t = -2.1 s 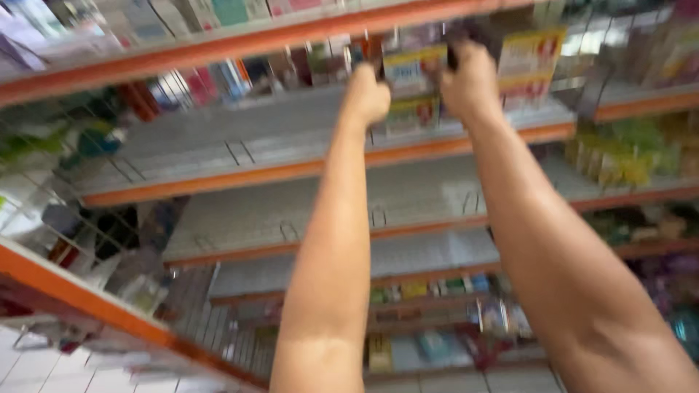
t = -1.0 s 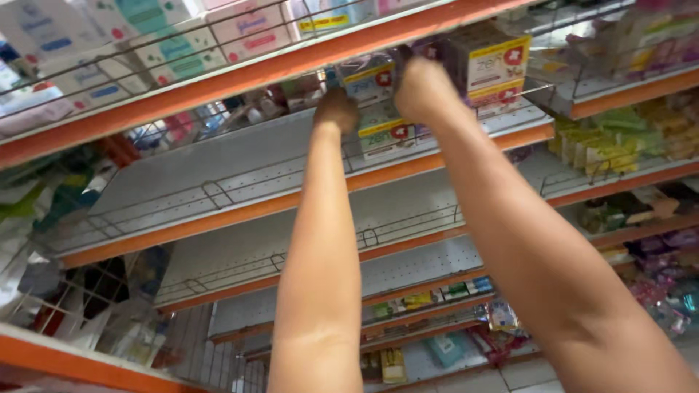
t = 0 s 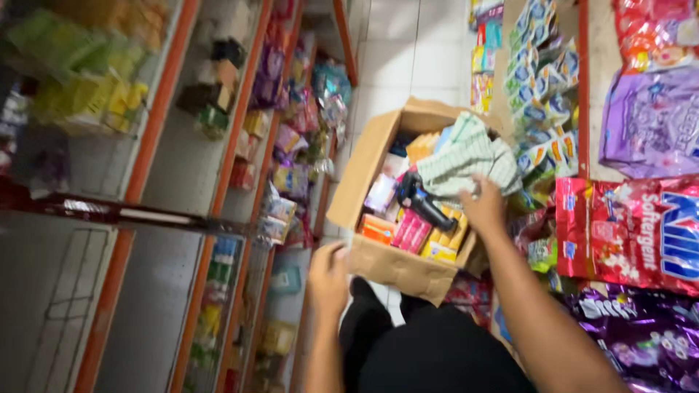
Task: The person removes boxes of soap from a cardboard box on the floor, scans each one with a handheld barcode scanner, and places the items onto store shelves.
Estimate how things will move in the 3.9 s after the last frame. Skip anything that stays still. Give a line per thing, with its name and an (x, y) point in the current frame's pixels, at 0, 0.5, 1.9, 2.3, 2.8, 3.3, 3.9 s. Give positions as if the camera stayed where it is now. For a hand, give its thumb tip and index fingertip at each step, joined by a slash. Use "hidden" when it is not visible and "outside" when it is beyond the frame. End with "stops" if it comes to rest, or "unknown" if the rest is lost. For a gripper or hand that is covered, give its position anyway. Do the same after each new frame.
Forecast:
light blue Zen soap multipack: (444, 139) (444, 139) hidden (333, 206) (305, 191) (363, 165) (345, 165)
green and white checked cloth: (467, 159) (459, 167) (376, 150) (354, 158) (340, 142) (400, 132) (387, 160)
left hand: (338, 253)/(338, 244) (372, 212)/(379, 219) (335, 197)/(339, 194) (322, 192)/(330, 182) (307, 170)/(300, 155) (343, 145)/(341, 139) (316, 140)/(349, 130)
right hand: (459, 193)/(469, 180) (468, 186)/(473, 182) (340, 164)/(341, 140) (336, 162)/(340, 141) (319, 162)/(317, 143) (393, 148)/(389, 148) (367, 190)/(362, 171)

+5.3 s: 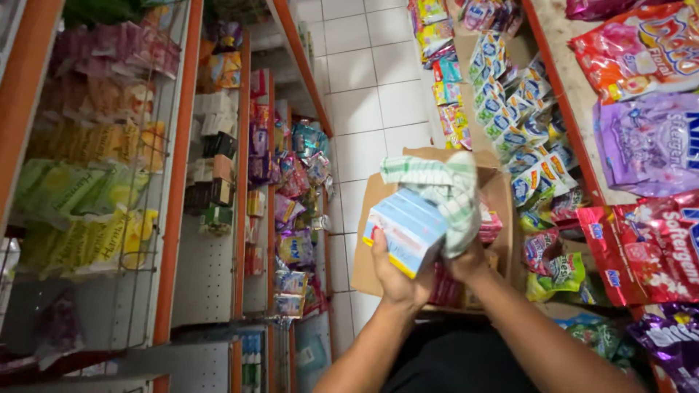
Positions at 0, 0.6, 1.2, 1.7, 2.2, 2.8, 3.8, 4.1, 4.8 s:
light blue Zen soap multipack: (406, 229) (366, 260) (386, 289) (376, 326) outside outside outside outside outside
green and white checked cloth: (446, 193) (468, 215) (461, 255) stops
black handheld barcode scanner: (485, 269) (485, 269) (443, 255) (458, 316) outside outside outside (398, 364) (421, 298)
left hand: (370, 230)/(400, 203) (337, 255)/(362, 240) (357, 282)/(378, 264) (343, 333)/(367, 298) outside outside outside outside/(236, 391) outside
right hand: (429, 228)/(425, 207) (490, 231)/(502, 208) (438, 280)/(454, 258) (459, 342)/(448, 323) outside/(415, 380) outside outside outside/(398, 383) (409, 318)/(413, 291)

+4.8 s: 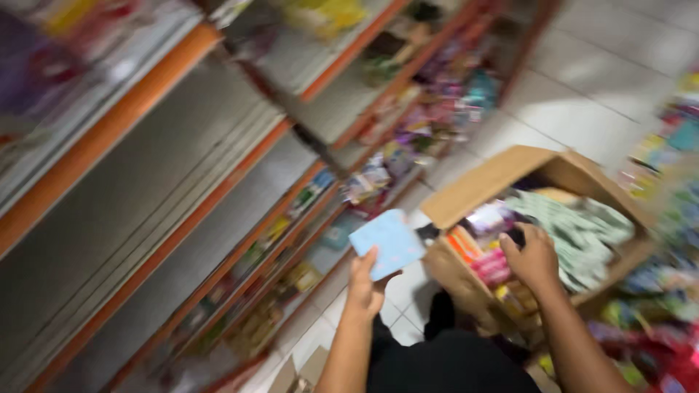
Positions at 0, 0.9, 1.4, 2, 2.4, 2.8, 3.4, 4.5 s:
light blue Zen soap multipack: (387, 243) (182, 265) outside outside outside hidden hidden hidden
green and white checked cloth: (573, 233) (573, 233) (573, 233) (573, 233) (573, 233) (573, 233) (573, 233) (626, 280)
black handheld barcode scanner: (516, 236) hidden hidden hidden hidden (518, 255) stops
left hand: (375, 246)/(383, 237) (144, 335)/(132, 257) outside outside outside (220, 241)/(223, 233) (496, 282)/(487, 276) (514, 219)/(510, 219)
right hand: (498, 232)/(515, 219) (216, 274)/(214, 219) outside outside outside (375, 272)/(376, 263) (543, 249)/(567, 240) (669, 283)/(684, 283)

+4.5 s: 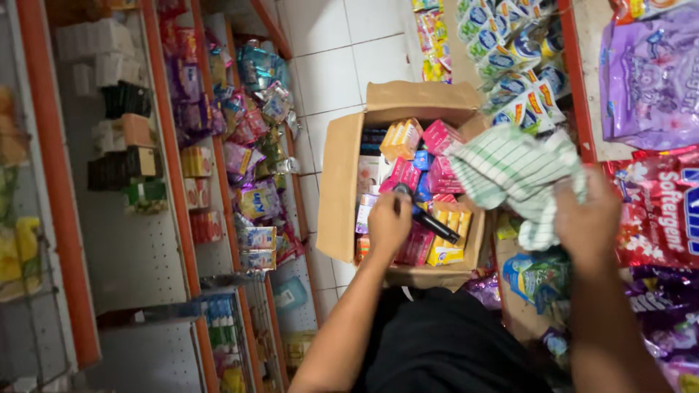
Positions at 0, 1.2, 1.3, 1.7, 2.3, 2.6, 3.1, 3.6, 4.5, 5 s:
green and white checked cloth: (518, 178) (448, 160) (450, 161) (441, 179) (386, 177) (374, 213) (372, 224) (389, 209) (413, 241) (410, 262)
black handheld barcode scanner: (424, 216) (419, 200) stops
pink Lux soap multipack: (402, 176) (396, 144) (402, 159) (401, 232) (400, 274) (393, 322) outside outside outside outside
left hand: (405, 200)/(401, 200) (405, 159)/(378, 151) (402, 167)/(392, 153) (411, 236)/(407, 212) (405, 272)/(382, 245) (335, 315)/(342, 278) outside/(363, 365) outside/(390, 381) outside/(407, 372) outside
right hand: (564, 180)/(572, 170) (497, 175)/(492, 171) (496, 186)/(488, 181) (419, 234)/(421, 194) (422, 212)/(413, 202) (375, 359)/(361, 314) (408, 311)/(372, 309) (444, 296)/(407, 295) (437, 364)/(460, 377) (431, 317)/(418, 320)

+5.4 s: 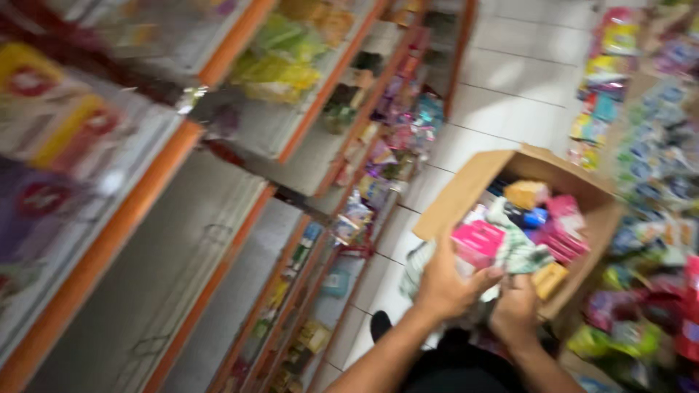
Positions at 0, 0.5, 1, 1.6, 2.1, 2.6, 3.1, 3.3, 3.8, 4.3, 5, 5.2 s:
green and white checked cloth: (505, 246) (572, 277) (573, 257) (550, 203) (548, 114) (593, 186) (616, 170) (582, 177) (552, 204) stops
black handheld barcode scanner: hidden hidden hidden hidden hidden hidden (510, 217) (510, 217) (514, 223) (521, 227) (521, 251) (529, 245)
pink Lux soap multipack: (477, 243) (495, 259) (479, 248) (472, 213) (508, 256) (468, 230) (436, 209) (430, 214) (421, 212) (420, 208) (418, 231) (416, 232)
left hand: (497, 273)/(459, 224) (501, 257)/(474, 217) (510, 284)/(454, 218) (463, 201)/(476, 184) (521, 251)/(524, 242) (471, 213)/(481, 206) (422, 198)/(440, 192) (414, 201)/(432, 196) (391, 208)/(429, 199) (409, 206)/(416, 188) (405, 213)/(419, 209) (391, 212)/(418, 208)
right hand: (507, 272)/(502, 258) (551, 240)/(496, 237) (530, 245)/(483, 250) (497, 241)/(483, 232) (539, 208)/(506, 212) (676, 241)/(663, 255) (658, 173)/(661, 186) (546, 222)/(567, 228) (502, 234)/(505, 239) (520, 258)/(515, 252) (519, 293)/(517, 267) (535, 289)/(515, 264)

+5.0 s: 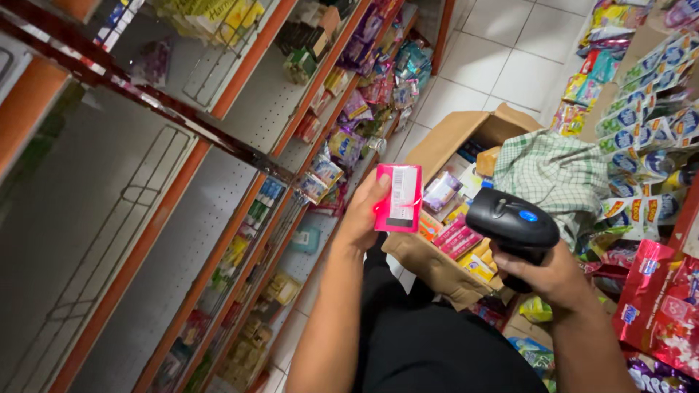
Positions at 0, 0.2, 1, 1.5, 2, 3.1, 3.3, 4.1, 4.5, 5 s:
black handheld barcode scanner: (513, 227) (527, 225) (548, 226) (519, 227) (519, 259) (535, 236) (527, 235) (519, 232) (517, 227) (510, 254)
pink Lux soap multipack: (398, 198) (395, 199) (393, 199) (398, 195) (392, 196) (407, 188) (408, 188) (411, 194) (411, 195) (412, 201)
left hand: (384, 177)/(399, 172) (369, 176)/(398, 171) (363, 178)/(395, 172) (357, 180)/(395, 162) (357, 182)/(399, 166) (368, 178)/(402, 164) (368, 179)/(402, 165) (372, 180)/(410, 171) stops
right hand: (498, 263)/(498, 235) (517, 262)/(498, 234) (557, 258)/(525, 249) (498, 263)/(502, 238) (510, 305)/(506, 279) (506, 266)/(500, 255) (505, 268)/(492, 252) (495, 251)/(490, 235) (491, 253)/(499, 243) (497, 291)/(499, 269)

